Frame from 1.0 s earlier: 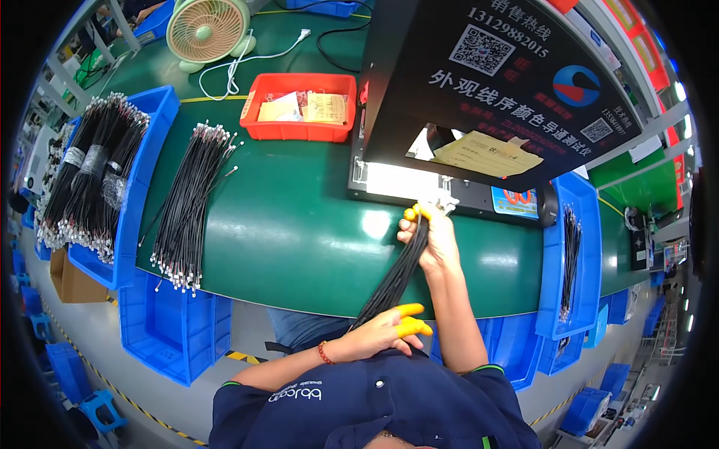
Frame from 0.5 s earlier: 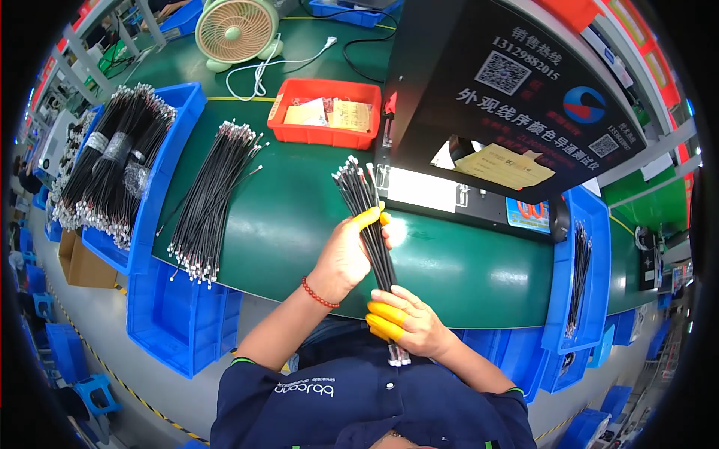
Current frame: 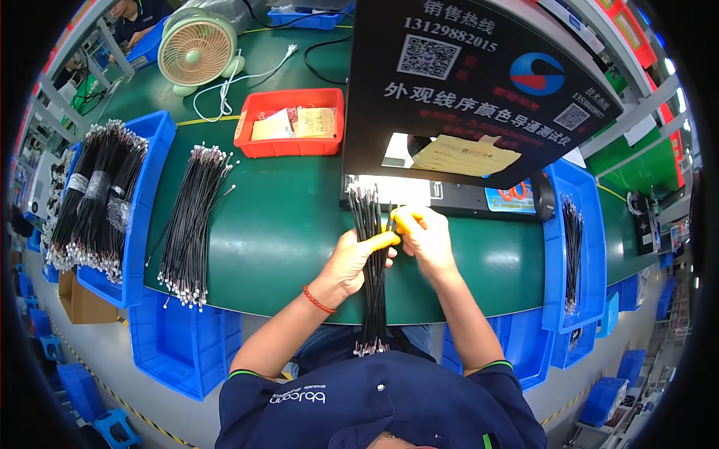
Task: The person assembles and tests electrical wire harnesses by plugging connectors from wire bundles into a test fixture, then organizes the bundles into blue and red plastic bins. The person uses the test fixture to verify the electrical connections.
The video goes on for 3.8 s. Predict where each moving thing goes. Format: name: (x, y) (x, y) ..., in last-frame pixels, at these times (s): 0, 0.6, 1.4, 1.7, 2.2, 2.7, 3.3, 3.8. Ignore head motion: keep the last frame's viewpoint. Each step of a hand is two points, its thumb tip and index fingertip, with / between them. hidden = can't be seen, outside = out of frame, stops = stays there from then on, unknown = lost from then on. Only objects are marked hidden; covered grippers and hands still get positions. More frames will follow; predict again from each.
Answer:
right hand: (400, 215)/(396, 215) (405, 210)/(400, 218) (405, 205)/(402, 218) (390, 222)/(389, 229) (407, 208)/(404, 217) (403, 210)/(402, 220) (391, 222)/(390, 233) (407, 208)/(403, 218)

